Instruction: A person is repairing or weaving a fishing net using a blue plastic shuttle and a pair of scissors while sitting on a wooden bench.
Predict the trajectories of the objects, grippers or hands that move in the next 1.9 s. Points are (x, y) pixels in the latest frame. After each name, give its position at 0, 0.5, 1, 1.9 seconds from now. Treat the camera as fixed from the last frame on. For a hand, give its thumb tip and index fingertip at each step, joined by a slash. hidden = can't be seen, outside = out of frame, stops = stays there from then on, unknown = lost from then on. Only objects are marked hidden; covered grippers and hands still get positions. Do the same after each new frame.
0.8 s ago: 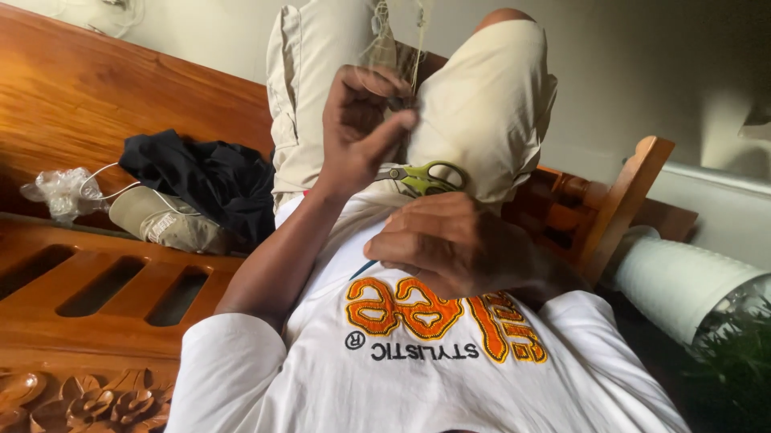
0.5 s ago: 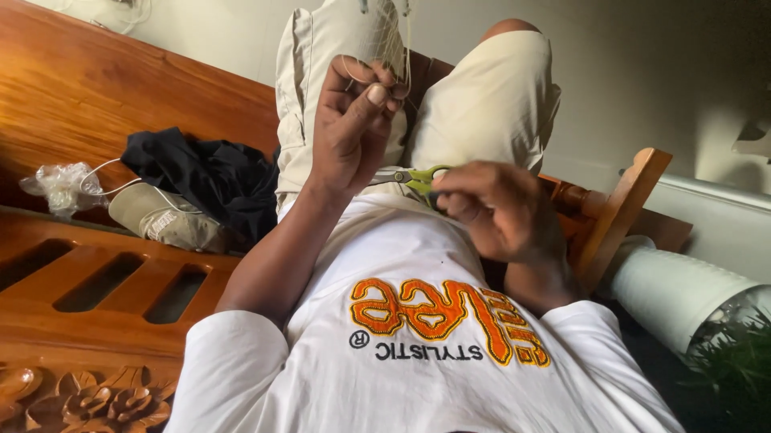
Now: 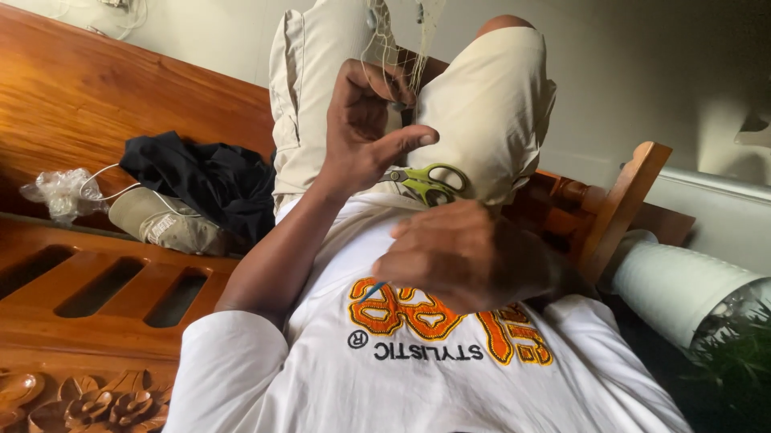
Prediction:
blue plastic netting shuttle: (383, 284) (419, 82) (419, 90) (627, 112)
fine mesh fishing net: (395, 51) (378, 49) (383, 51) (389, 54)
left hand: (427, 129)/(386, 97) (363, 78)/(355, 92) (372, 85)/(368, 101) (394, 99)/(375, 92)
right hand: (402, 276)/(382, 271) (433, 77)/(423, 65) (416, 98)/(415, 63) (633, 125)/(639, 84)

